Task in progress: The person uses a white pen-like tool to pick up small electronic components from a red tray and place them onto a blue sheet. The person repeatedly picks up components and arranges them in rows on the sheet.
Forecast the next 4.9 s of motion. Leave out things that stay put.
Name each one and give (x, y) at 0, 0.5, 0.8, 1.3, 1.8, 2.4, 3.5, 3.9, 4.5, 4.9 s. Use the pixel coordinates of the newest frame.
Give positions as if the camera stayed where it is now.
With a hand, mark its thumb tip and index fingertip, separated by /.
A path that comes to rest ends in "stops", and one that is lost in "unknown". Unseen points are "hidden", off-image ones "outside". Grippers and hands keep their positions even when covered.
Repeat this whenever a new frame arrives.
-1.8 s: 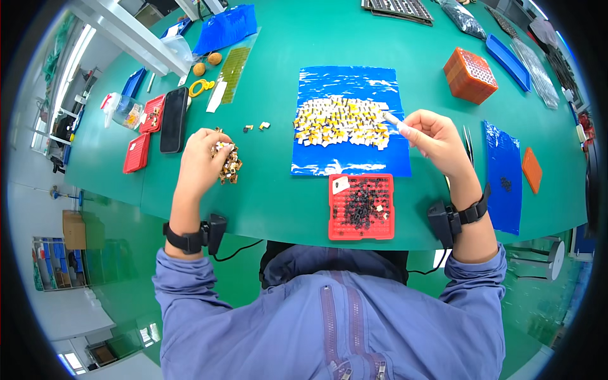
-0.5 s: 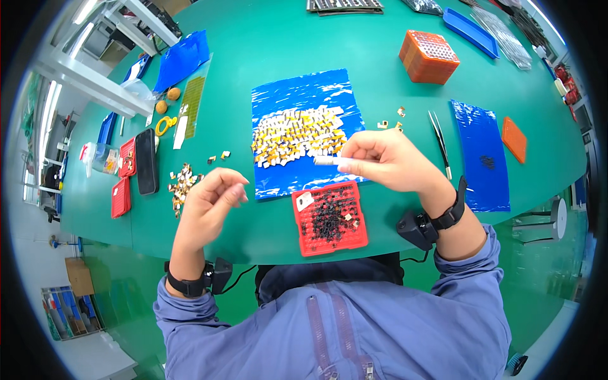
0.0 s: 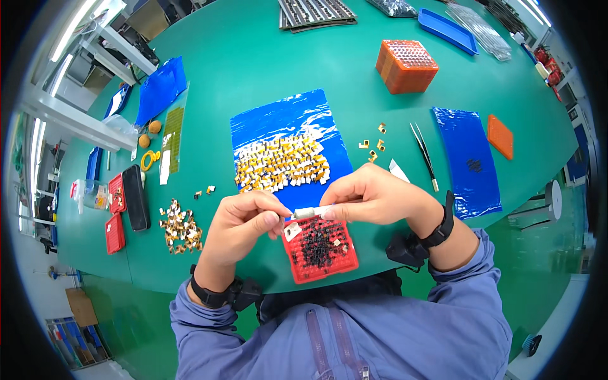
white pen-like tool: (315, 212) (315, 218) (315, 219) (319, 220) (319, 223) (320, 224) (326, 185) (324, 172) (323, 157) (330, 154)
small gold and white component: (288, 218) (295, 222) (294, 224) (298, 229) (296, 231) (298, 231) (316, 246) (314, 233) hidden hidden
left hand: (278, 221)/(287, 215) (284, 217)/(285, 212) (287, 219)/(283, 214) (290, 226)/(287, 222) (288, 230)/(285, 224) (292, 229)/(288, 223) (313, 253)/(312, 244) (306, 237)/(305, 230) (310, 183)/(310, 175) (295, 177)/(290, 166)
right hand: (327, 220)/(330, 217) (328, 215)/(330, 219) (329, 220)/(331, 215) (330, 221)/(330, 217) (329, 228)/(333, 223) (333, 225)/(337, 218) (336, 189)/(342, 183) (333, 176)/(337, 172) (331, 160)/(336, 159) (338, 157)/(343, 159)

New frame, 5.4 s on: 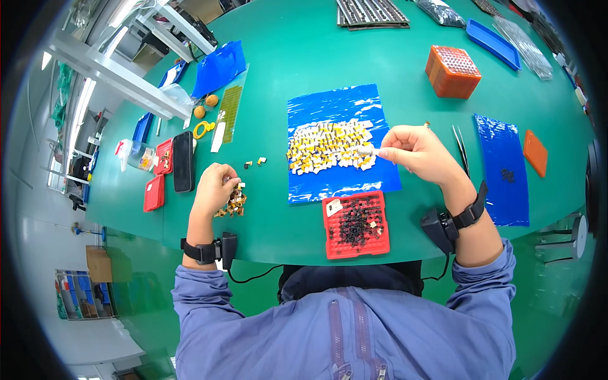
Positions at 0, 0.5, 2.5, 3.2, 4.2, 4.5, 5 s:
white pen-like tool: (372, 151) (364, 170) (363, 194) (372, 199) (370, 146) (367, 149) (375, 148)
small gold and white component: hidden (269, 175) (340, 197) (346, 208) (353, 172) hidden hidden
left hand: (235, 180)/(231, 175) (266, 182)/(266, 175) (334, 194)/(332, 191) (339, 205)/(335, 200) (347, 175)/(346, 170) (351, 170)/(348, 164) (313, 160)/(310, 150)
right hand: (380, 153)/(386, 158) (372, 173)/(376, 173) (374, 196)/(376, 191) (377, 206)/(380, 197) (379, 152)/(384, 150) (375, 153)/(380, 152) (381, 153)/(388, 155)

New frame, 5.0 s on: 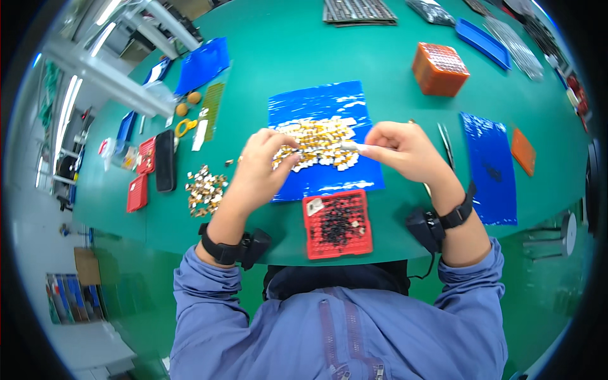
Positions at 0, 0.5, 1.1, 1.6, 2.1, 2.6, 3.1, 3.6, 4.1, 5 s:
white pen-like tool: (356, 146) (355, 152) (344, 182) (347, 184) (342, 198) (341, 202) (341, 207) (343, 211) (354, 163) (351, 154)
small gold and white component: hidden hidden (323, 182) (328, 188) (321, 201) (324, 205) (319, 213) (324, 217) (340, 228) (339, 225)
left hand: (293, 159)/(290, 149) (230, 182)/(224, 180) (315, 180)/(315, 177) (320, 184)/(316, 183) (316, 197)/(311, 194) (318, 203)/(314, 198) (317, 212)/(312, 206) (322, 218)/(315, 213) (334, 230)/(334, 225) (333, 232)/(330, 222)
right hand: (362, 152)/(369, 153) (361, 158)/(366, 160) (353, 180)/(351, 185) (355, 184)/(356, 190) (349, 193)/(357, 203) (352, 202)/(360, 206) (349, 205)/(354, 210) (350, 205)/(355, 213) (362, 169)/(366, 168) (360, 159)/(363, 158)

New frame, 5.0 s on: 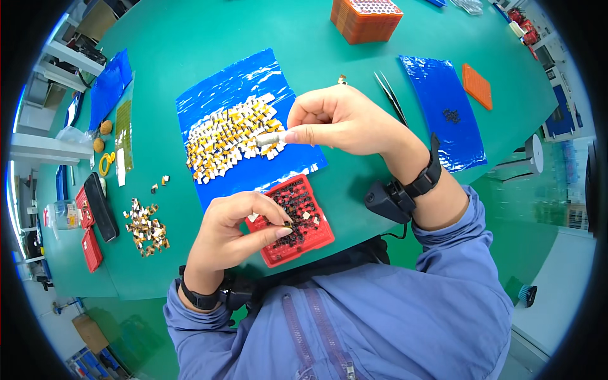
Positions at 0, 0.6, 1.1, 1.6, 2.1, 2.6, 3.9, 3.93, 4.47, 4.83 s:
white pen-like tool: (278, 138) (275, 135) (274, 141) (274, 141) (273, 142) (273, 145) (277, 133) (277, 132) (288, 128) (287, 128)
small gold and white component: (288, 225) (282, 219) (288, 230) (289, 235) (287, 237) (290, 243) hidden hidden hidden hidden
left hand: (284, 234)/(277, 225) (281, 230)/(275, 223) (285, 237)/(281, 230) (285, 242)/(281, 235) (284, 244)/(280, 237) (287, 251)/(282, 243) (260, 160)/(256, 154) (260, 160)/(256, 153) (181, 181)/(173, 173) (158, 205)/(152, 202)
right hand: (289, 141)/(294, 138) (284, 139)/(293, 138) (283, 143)/(296, 143) (283, 143)/(294, 141) (284, 146)/(295, 142) (287, 148)/(296, 142) (286, 134)/(297, 132) (286, 133)/(297, 132) (294, 131)/(303, 132) (295, 130)/(305, 131)

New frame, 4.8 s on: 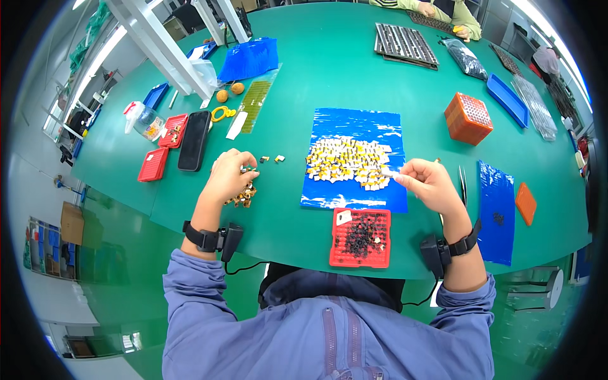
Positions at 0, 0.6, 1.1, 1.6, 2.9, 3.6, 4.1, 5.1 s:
white pen-like tool: (392, 175) (384, 192) (379, 199) (376, 205) (378, 213) (377, 218) (385, 203) (384, 182)
small gold and white component: hidden hidden (362, 182) (359, 203) (359, 212) (359, 219) (362, 235) (352, 190)
left hand: (253, 173)/(250, 167) (301, 177)/(302, 174) (356, 184)/(357, 185) (352, 199)/(352, 198) (356, 210)/(352, 205) (355, 218)/(353, 211) (354, 241)/(358, 233) (346, 190)/(348, 185)
right hand: (397, 178)/(402, 183) (389, 197)/(393, 198) (386, 203)/(383, 205) (385, 202)/(383, 212) (388, 212)/(388, 212) (387, 219)/(387, 215) (391, 206)/(395, 202) (392, 186)/(394, 185)

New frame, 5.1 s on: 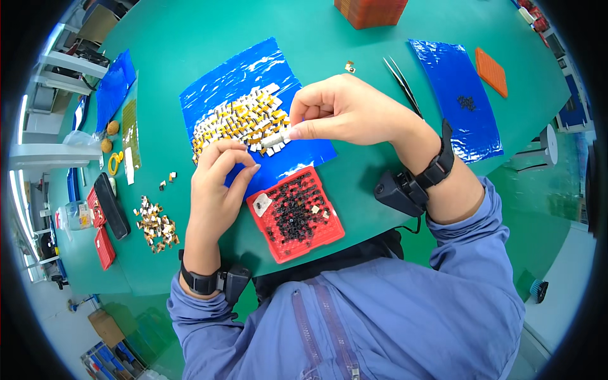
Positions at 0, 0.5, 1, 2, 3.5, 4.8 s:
white pen-like tool: (284, 137) (283, 131) (281, 136) (282, 141) (351, 56) (294, 169)
small gold and white component: (257, 164) (267, 188) (295, 216) (295, 213) hidden (328, 64)
left hand: (250, 168)/(248, 163) (261, 186)/(262, 183) (291, 234)/(285, 230) (290, 241)/(288, 236) (244, 194)/(239, 183) (210, 193)/(202, 191)
right hand: (296, 137)/(302, 132) (293, 133)/(301, 127) (292, 138)/(305, 130) (295, 142)/(305, 137) (349, 62)/(354, 60) (296, 181)/(298, 171)

